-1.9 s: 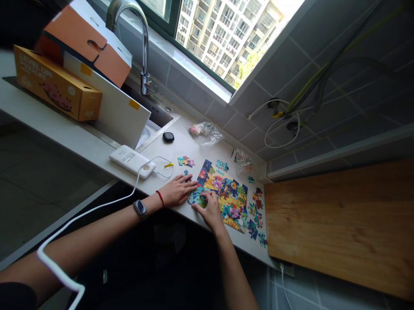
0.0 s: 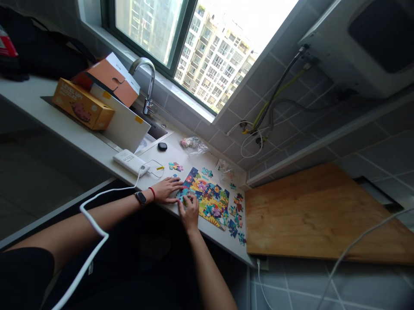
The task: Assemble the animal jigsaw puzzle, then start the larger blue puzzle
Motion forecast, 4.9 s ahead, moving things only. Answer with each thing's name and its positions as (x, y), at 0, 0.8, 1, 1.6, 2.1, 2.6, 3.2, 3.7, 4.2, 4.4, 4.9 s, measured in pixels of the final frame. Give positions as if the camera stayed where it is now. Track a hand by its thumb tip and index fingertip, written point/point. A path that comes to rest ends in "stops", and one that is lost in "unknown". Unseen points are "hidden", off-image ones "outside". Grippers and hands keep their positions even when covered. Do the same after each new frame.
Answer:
left hand: (179, 200)/(185, 188) (178, 198)/(184, 188) (178, 198)/(184, 187) (178, 195)/(184, 186) (177, 186)/(180, 177) (176, 185)/(180, 176) (176, 185)/(180, 176) (176, 187)/(180, 178) (176, 185)/(184, 173) stops
right hand: (182, 201)/(183, 196) (184, 201)/(183, 197) (184, 201)/(183, 197) (185, 202)/(184, 197) (185, 202)/(184, 197) (184, 202)/(184, 197) (185, 204)/(182, 198) (183, 206)/(181, 199) (185, 208)/(181, 204) stops

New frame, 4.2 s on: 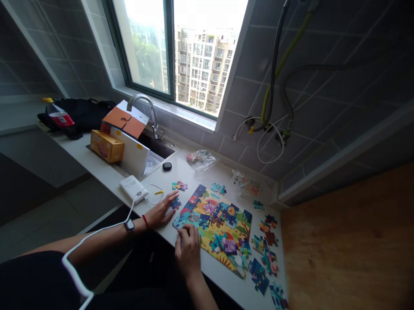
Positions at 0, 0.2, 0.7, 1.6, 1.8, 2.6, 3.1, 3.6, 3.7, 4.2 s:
blue puzzle piece: (175, 203) (175, 203) (175, 203) (170, 204) (168, 209) (176, 226) (176, 224) hidden hidden hidden
left hand: (174, 208)/(179, 194) (174, 208)/(178, 194) (174, 206)/(176, 192) (171, 206)/(174, 194) (169, 211)/(171, 198) (179, 234)/(173, 215) (174, 229)/(174, 216) (168, 213)/(172, 213) (171, 215)/(175, 215) (172, 214)/(176, 213)
right hand: (183, 237)/(177, 232) (183, 237)/(177, 233) (183, 235)/(177, 233) (182, 244)/(176, 242) (183, 244)/(177, 242) (177, 250)/(183, 228) (179, 248)/(185, 227) (184, 242)/(188, 226) (185, 239)/(187, 232) (189, 235)/(194, 229)

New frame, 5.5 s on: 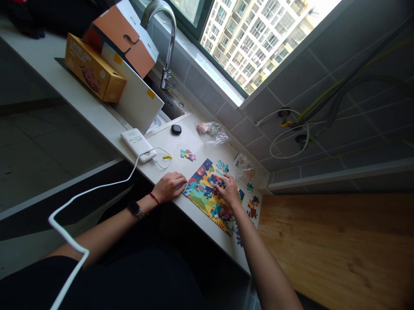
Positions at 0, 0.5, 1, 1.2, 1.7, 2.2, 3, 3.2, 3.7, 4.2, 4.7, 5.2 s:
teal and navy puzzle piece: (214, 180) (208, 192) (208, 192) (208, 192) (208, 192) (208, 192) (208, 192) (208, 192) (208, 192) (208, 192) (208, 192) hidden
pink and purple puzzle piece: hidden hidden (227, 200) (231, 199) (217, 198) (208, 208) (228, 217) (233, 222) (230, 217) (226, 217) (218, 206) (219, 208)
left hand: (186, 184)/(186, 184) (186, 184)/(186, 185) (186, 186)/(186, 186) (186, 186)/(186, 186) (185, 186)/(186, 186) (185, 188)/(186, 189) (184, 187)/(190, 184) (184, 187)/(191, 185) (185, 187)/(191, 184) (185, 186)/(191, 182) (195, 196)/(204, 195) (209, 209)/(217, 210)
right hand: (216, 184)/(218, 178) (216, 190)/(220, 187) (224, 197)/(225, 194) (230, 199)/(231, 196) (215, 204)/(216, 197) (206, 210)/(207, 201) (226, 216)/(225, 209) (231, 221)/(232, 214) (228, 219)/(231, 213) (224, 219)/(226, 213) (215, 209)/(217, 204) (218, 210)/(217, 208)

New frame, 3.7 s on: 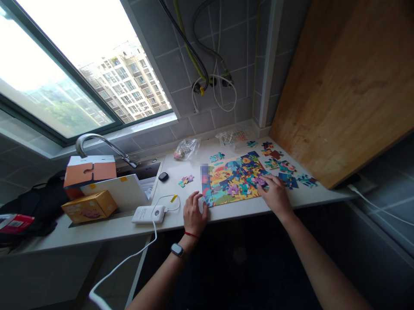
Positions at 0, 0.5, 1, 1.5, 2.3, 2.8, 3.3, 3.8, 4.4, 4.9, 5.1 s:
pink and purple puzzle piece: (260, 181) (250, 184) (237, 185) stops
left hand: (203, 203)/(203, 196) (203, 203)/(202, 194) (214, 200)/(217, 191) (238, 195)/(243, 188) (230, 192)/(236, 190) (228, 194)/(236, 190) (229, 195)/(237, 191) (231, 194)/(237, 191) (235, 195)/(239, 189) stops
right hand: (259, 184)/(257, 177) (250, 187)/(247, 182) (237, 190)/(234, 185) (244, 188)/(241, 187) (244, 186)/(238, 182) (242, 189)/(240, 186) (243, 188)/(241, 185) (247, 191)/(238, 190) (247, 189)/(239, 190) (248, 188)/(239, 183) (250, 187)/(241, 180)

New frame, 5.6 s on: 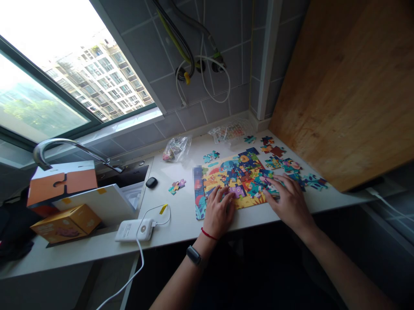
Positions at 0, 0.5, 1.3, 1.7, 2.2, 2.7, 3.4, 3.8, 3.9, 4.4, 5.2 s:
teal patterned puzzle piece: (316, 182) (316, 182) (293, 164) (296, 159) (237, 195) (233, 202) (230, 203) (230, 203) (230, 203) (230, 204) hidden
left hand: (231, 202)/(236, 194) (231, 201)/(235, 194) (230, 202)/(235, 194) (229, 201)/(234, 194) (216, 202)/(225, 190) (225, 204)/(231, 193) (229, 205)/(228, 184) (227, 205)/(227, 184) (227, 205)/(228, 185) (229, 205)/(229, 187) (230, 201)/(230, 187)
right hand: (266, 189)/(265, 178) (271, 187)/(264, 180) (288, 166)/(290, 158) (302, 160)/(297, 150) (245, 193)/(242, 192) (240, 206)/(239, 202) (239, 207)/(234, 201) (239, 208)/(230, 200) stops

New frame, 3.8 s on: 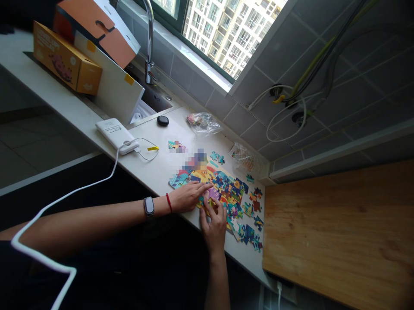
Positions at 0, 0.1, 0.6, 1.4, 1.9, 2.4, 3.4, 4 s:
dark multicolored puzzle piece: hidden hidden hidden hidden hidden (256, 207) (259, 190) (247, 186)
left hand: (196, 198)/(213, 187) (196, 198)/(213, 188) (197, 199)/(212, 190) (202, 199)/(212, 191) (205, 202)/(211, 194) (206, 205)/(207, 198) (207, 204)/(208, 201) (217, 207)/(225, 194)
right hand: (203, 209)/(203, 198) (203, 209)/(203, 198) (203, 209)/(203, 199) (202, 209)/(202, 198) (207, 209)/(205, 196) (206, 209)/(204, 200) (250, 183)/(246, 180) (240, 188)/(233, 182)

